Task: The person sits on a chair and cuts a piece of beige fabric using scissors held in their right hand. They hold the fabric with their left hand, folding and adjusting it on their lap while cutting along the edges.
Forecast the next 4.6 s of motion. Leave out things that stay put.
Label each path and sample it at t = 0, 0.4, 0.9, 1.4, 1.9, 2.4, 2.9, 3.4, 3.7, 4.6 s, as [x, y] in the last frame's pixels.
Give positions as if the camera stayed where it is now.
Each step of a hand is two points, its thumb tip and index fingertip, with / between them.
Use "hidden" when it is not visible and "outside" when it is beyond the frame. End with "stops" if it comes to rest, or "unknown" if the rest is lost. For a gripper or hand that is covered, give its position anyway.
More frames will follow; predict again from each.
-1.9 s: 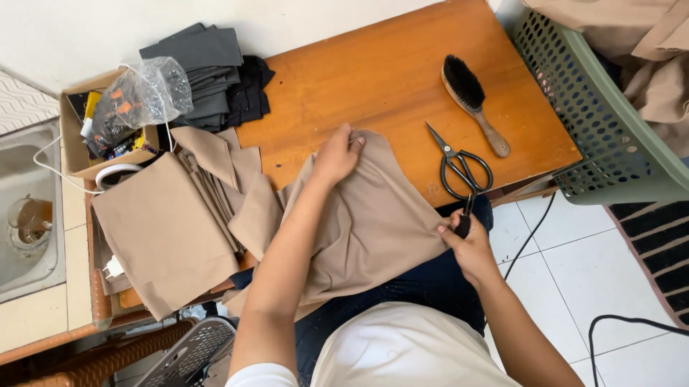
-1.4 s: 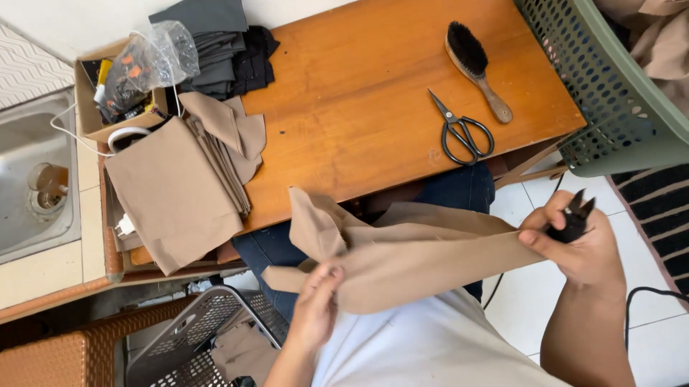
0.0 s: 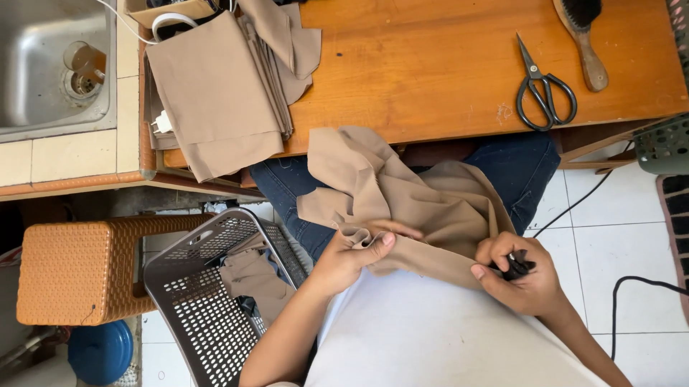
small black thread snips: [515, 266] [512, 260] [463, 233] [438, 238] [439, 238] [441, 238] [433, 235] [441, 235] [435, 231] [434, 232]
left hand: [396, 235]/[418, 240] [434, 268]/[404, 239] [434, 249]/[397, 233] [432, 243]/[400, 239] [431, 242]/[400, 238] [433, 244]/[400, 236] [430, 247]/[399, 237] [427, 236]/[400, 228] [415, 238]/[393, 230] [417, 232]/[389, 224]
right hand: [477, 266]/[508, 269] [474, 258]/[503, 269] [452, 251]/[449, 223] [448, 217]/[463, 257] [448, 214]/[467, 257] [450, 214]/[466, 256] [442, 215]/[460, 254] [450, 213]/[469, 252] [443, 211]/[461, 252] [446, 214]/[462, 253]

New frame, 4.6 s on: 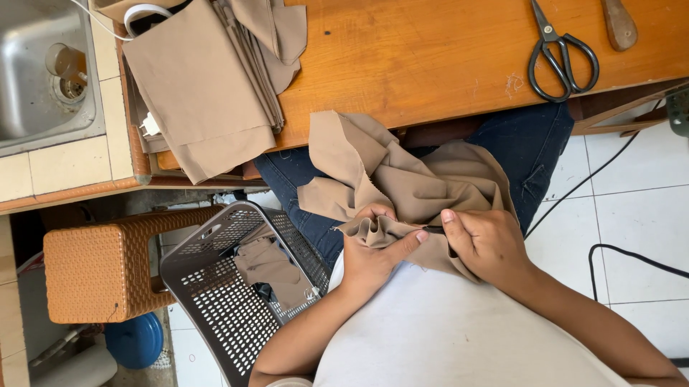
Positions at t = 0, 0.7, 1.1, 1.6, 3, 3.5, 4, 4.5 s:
small black thread snips: [437, 229] [433, 227] [432, 228] [445, 225] [434, 225] [431, 222] [432, 222] [456, 218]
left hand: [417, 231]/[388, 223] [422, 228]/[404, 212] [421, 232]/[400, 213] [430, 232]/[408, 213] [426, 234]/[404, 217] [417, 230]/[393, 217] [416, 228]/[393, 215] [424, 226]/[401, 213]
right hand: [449, 209]/[469, 250] [443, 206]/[463, 247] [442, 208]/[463, 248] [453, 199]/[453, 241] [445, 204]/[468, 246] [440, 201]/[466, 244] [441, 201]/[461, 243] [463, 188]/[448, 229]

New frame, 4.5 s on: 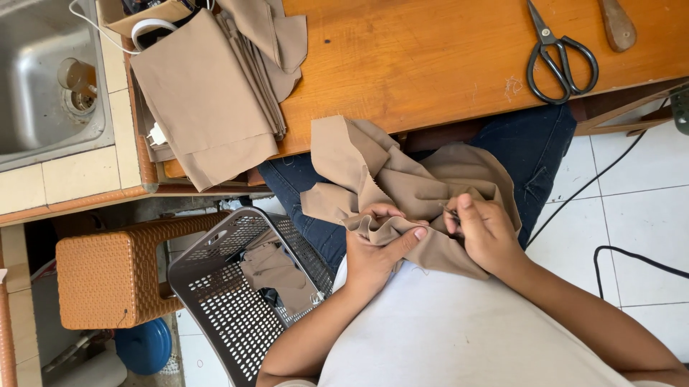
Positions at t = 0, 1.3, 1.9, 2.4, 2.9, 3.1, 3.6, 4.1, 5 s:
small black thread snips: [455, 220] [429, 226] [427, 226] [431, 226] [428, 226] [429, 225] [429, 224] [428, 224] [424, 221]
left hand: [424, 230]/[401, 216] [420, 227]/[397, 224] stops
right hand: [462, 191]/[448, 232] [442, 215]/[435, 238] [437, 216]/[444, 245] [444, 213]/[439, 243] [440, 214]/[442, 246] [442, 211]/[449, 245] [443, 212]/[450, 246] [440, 210]/[448, 245] [439, 211]/[440, 241]

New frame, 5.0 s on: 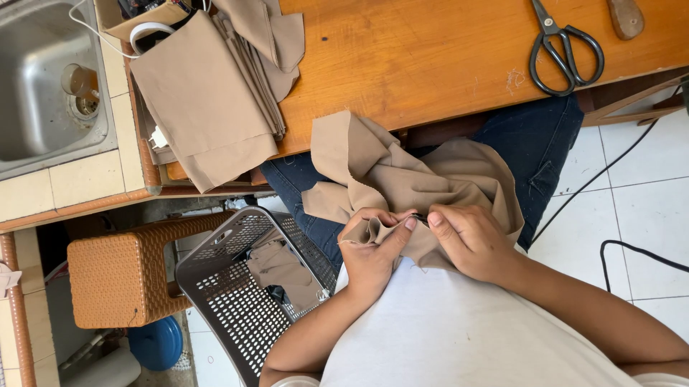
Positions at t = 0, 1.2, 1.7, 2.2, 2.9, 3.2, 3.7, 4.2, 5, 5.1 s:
beige fabric piece: [413, 188] [413, 189] [409, 200] [404, 202] [414, 201] [421, 197] stops
small black thread snips: [423, 219] [439, 215] [486, 209] [483, 225] [536, 212] [451, 224] [440, 238] [441, 239] [432, 238] [431, 237]
left hand: [416, 221]/[393, 226] [422, 220]/[402, 220] [356, 210]/[357, 213] [341, 211]/[355, 211] [433, 243]/[426, 222] [440, 252]/[432, 237] [432, 246]/[424, 235] [433, 244]/[424, 235] [435, 251]/[426, 237] [434, 250]/[425, 238]
right hand: [437, 209]/[439, 239] [447, 204]/[448, 234] [454, 227]/[480, 225] [446, 242]/[479, 239] [534, 234]/[528, 221] [459, 211]/[450, 231] [447, 234]/[458, 257] [449, 229]/[466, 260] [441, 226]/[454, 254] [441, 227]/[455, 255]

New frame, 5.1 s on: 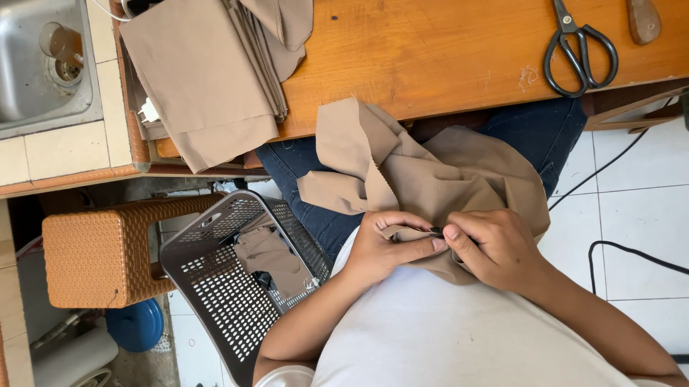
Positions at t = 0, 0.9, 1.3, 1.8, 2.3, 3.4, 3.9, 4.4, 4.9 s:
small black thread snips: [439, 232] [446, 229] [444, 227] [441, 228] [442, 227] [434, 226] [433, 225] [433, 223] [468, 225]
left hand: [443, 247]/[435, 233] [432, 230]/[431, 228] [439, 238]/[434, 227] [438, 234]/[431, 224] [438, 234]/[431, 222] [433, 230]/[433, 226] [432, 230]/[432, 230] [433, 229]/[433, 229] [409, 214]/[412, 227]
right hand: [452, 223]/[462, 252] [461, 217]/[452, 245] [458, 218]/[462, 250] [457, 217]/[462, 252] [459, 218]/[465, 251] [448, 214]/[454, 244] [447, 212]/[453, 245] [447, 211]/[450, 242] [442, 223]/[444, 228]

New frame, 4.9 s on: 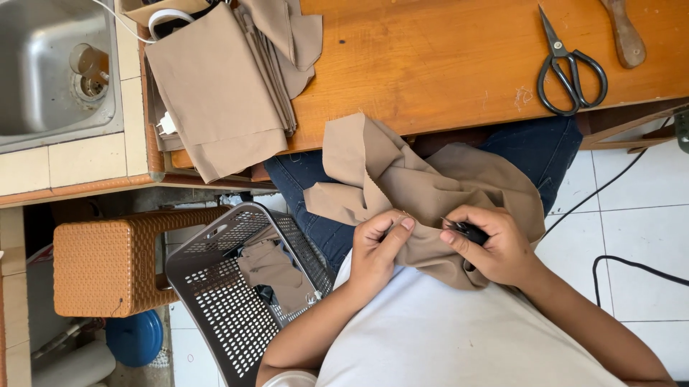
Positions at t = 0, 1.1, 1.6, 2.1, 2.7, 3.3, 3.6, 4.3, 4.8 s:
small black thread snips: [466, 231] [437, 233] [436, 232] [436, 230] [436, 229] [440, 229] [436, 235] stops
left hand: [410, 220]/[414, 233] [429, 244]/[429, 234] [432, 241]/[434, 236] [432, 236]/[436, 234] [429, 238]/[434, 231] [431, 235]/[435, 232] [427, 243]/[427, 244] [430, 241]/[435, 238] [430, 241]/[433, 240]
right hand: [442, 229]/[443, 234] [444, 225]/[443, 248] [444, 225]/[442, 246] [446, 220]/[450, 249] [445, 219]/[447, 248] [448, 219]/[451, 246] [443, 225]/[446, 250] [445, 225]/[432, 243] [444, 224]/[436, 245]

